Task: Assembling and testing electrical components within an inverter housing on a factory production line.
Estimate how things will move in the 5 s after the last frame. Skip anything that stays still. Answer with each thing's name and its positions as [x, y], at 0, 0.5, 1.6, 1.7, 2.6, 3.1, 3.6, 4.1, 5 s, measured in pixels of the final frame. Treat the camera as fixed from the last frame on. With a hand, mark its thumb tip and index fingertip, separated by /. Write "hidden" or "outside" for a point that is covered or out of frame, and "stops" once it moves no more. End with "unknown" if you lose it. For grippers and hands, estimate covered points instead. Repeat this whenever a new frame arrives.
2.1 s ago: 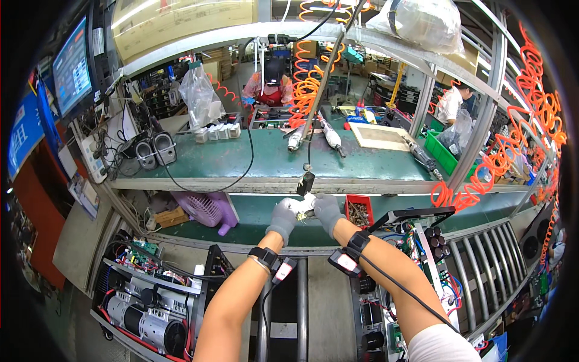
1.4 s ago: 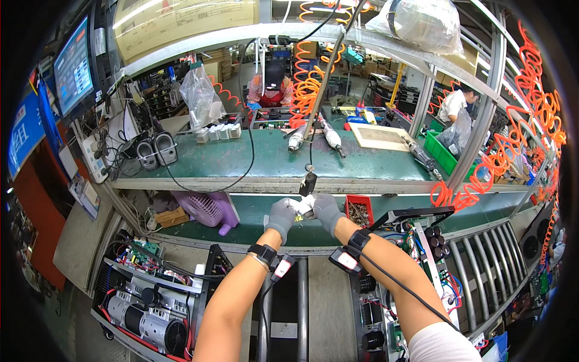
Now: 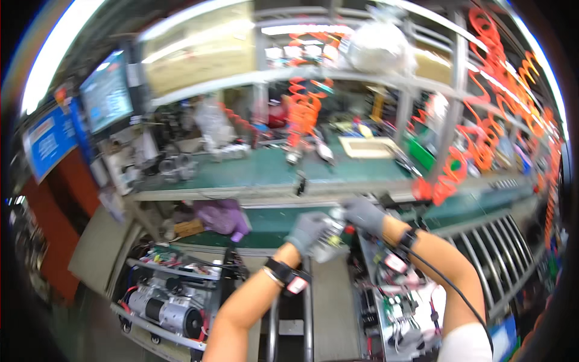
white barcode label strip: [331, 233] [336, 243] [357, 265] [359, 267] [428, 341] outside outside outside outside
left hand: [329, 223]/[331, 220] [341, 220]/[343, 217] [354, 241]/[359, 235] [354, 243]/[358, 235] [424, 329]/[428, 325] [431, 354]/[434, 350] outside outside outside
right hand: [338, 214]/[338, 215] [344, 213]/[348, 215] [379, 274]/[373, 221] [384, 286]/[378, 227] [444, 351]/[443, 314] outside/[464, 356] outside outside [456, 338]/[467, 329]

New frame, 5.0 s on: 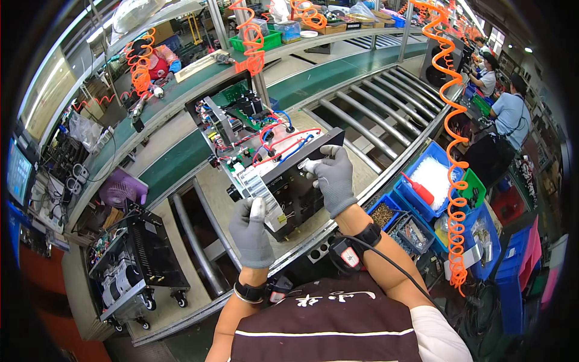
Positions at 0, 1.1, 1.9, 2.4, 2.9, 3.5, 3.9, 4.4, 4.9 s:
white barcode label strip: [263, 197] [258, 195] [162, 195] [157, 172] [160, 164] [157, 162] [152, 167] [151, 163] [151, 159]
left hand: [258, 202]/[263, 201] [256, 201]/[260, 200] [160, 197]/[162, 192] [155, 174]/[158, 171] [158, 165]/[162, 165] [155, 165]/[157, 163] [150, 167]/[154, 166] [149, 164]/[153, 161] [149, 159]/[153, 157]
right hand: [309, 165]/[322, 153] [296, 159]/[294, 159] [148, 181]/[157, 185] [146, 159]/[150, 165] [153, 157]/[156, 155] [151, 151]/[154, 157] [146, 154]/[150, 161] [144, 149]/[147, 155] [146, 146]/[148, 152]

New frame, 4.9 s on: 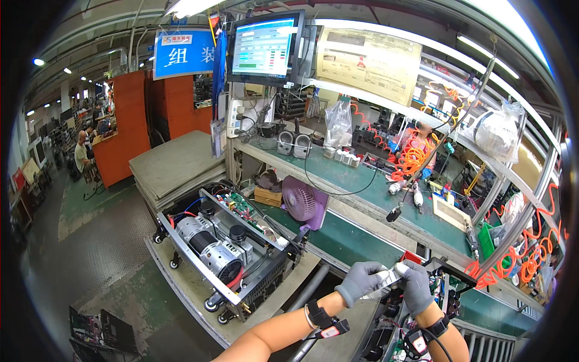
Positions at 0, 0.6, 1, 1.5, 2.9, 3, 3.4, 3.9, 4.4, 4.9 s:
white barcode label strip: [387, 279] [386, 280] [389, 287] [404, 294] [414, 320] [411, 330] [425, 345] hidden hidden hidden
left hand: [386, 275]/[388, 275] [384, 276]/[386, 276] [387, 280]/[387, 279] [392, 287]/[395, 286] [397, 317]/[402, 313] [401, 320]/[407, 316] [418, 334]/[424, 333] unknown
right hand: [400, 267]/[394, 272] [399, 268]/[393, 274] [404, 269]/[396, 276] [414, 273]/[405, 285] [428, 302]/[416, 302] [442, 301]/[425, 301] [451, 357]/[445, 347] unknown

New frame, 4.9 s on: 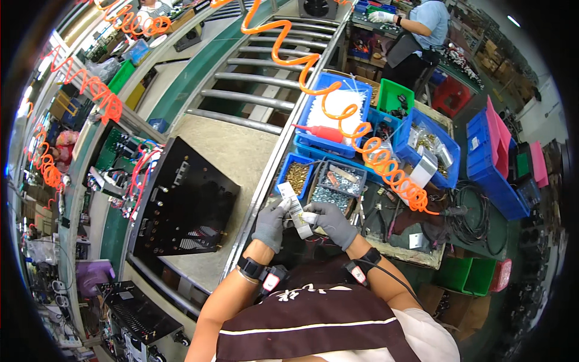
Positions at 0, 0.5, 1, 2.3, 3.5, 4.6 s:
white barcode label strip: [295, 210] [339, 177] [313, 186] hidden [337, 168] [337, 168]
white backing paper scrap: hidden hidden [309, 209] [241, 346] hidden hidden
left hand: [286, 201]/[292, 199] [258, 228]/[266, 228] [309, 206]/[305, 201] [246, 348]/[246, 344] [274, 344]/[277, 341] [336, 238]/[338, 232]
right hand: [305, 218]/[302, 215] [341, 178]/[340, 174] [318, 190]/[312, 188] [272, 217]/[273, 211] [273, 258]/[277, 254] [434, 195]/[438, 195]

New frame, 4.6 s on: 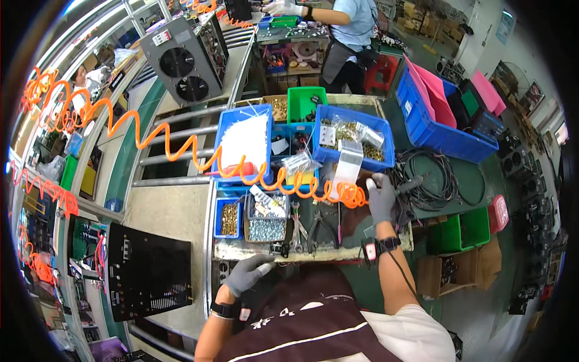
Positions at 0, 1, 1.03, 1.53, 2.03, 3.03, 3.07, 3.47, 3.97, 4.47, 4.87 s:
silver rectangular label: hidden [355, 156] [355, 156] [305, 193] [227, 248] [140, 278] [140, 278] [137, 279] [135, 278] [134, 278] [142, 277]
left hand: [269, 266]/[272, 259] [349, 156]/[349, 161] [349, 156]/[349, 161] [344, 153]/[347, 158] [238, 270]/[243, 247] [152, 329]/[142, 326] [151, 330]/[140, 327] [141, 326]/[126, 323] [134, 320]/[121, 317] [125, 315]/[118, 311] [126, 315]/[120, 312]
right hand: [369, 184]/[374, 181] [361, 172]/[364, 162] [361, 171]/[364, 161] [383, 164]/[383, 159] [249, 236]/[240, 218] [153, 261]/[151, 261] [151, 261]/[150, 260] [148, 263]/[146, 261] [145, 264]/[144, 260] [145, 265]/[145, 262] [153, 262]/[151, 259]

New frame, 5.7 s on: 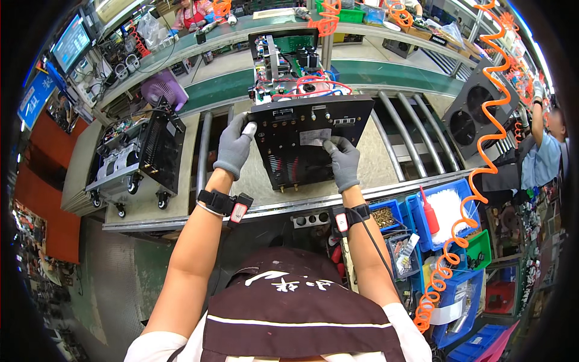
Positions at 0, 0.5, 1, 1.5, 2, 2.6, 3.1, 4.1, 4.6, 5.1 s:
black power cable: hidden hidden hidden hidden outside outside hidden [310, 341] [326, 316] [357, 322]
left hand: [253, 124]/[249, 114] [253, 125]/[250, 114] [256, 127]/[255, 116] [289, 131]/[286, 117] [358, 166]/[357, 150] [357, 157]/[356, 143] [287, 155]/[288, 143] [357, 238]/[368, 246] [338, 216]/[351, 218] [356, 213]/[368, 212]
right hand: [326, 143]/[327, 140] [325, 140]/[328, 139] [322, 155]/[315, 146] [400, 267]/[400, 252] outside [477, 360]/[475, 356] unknown

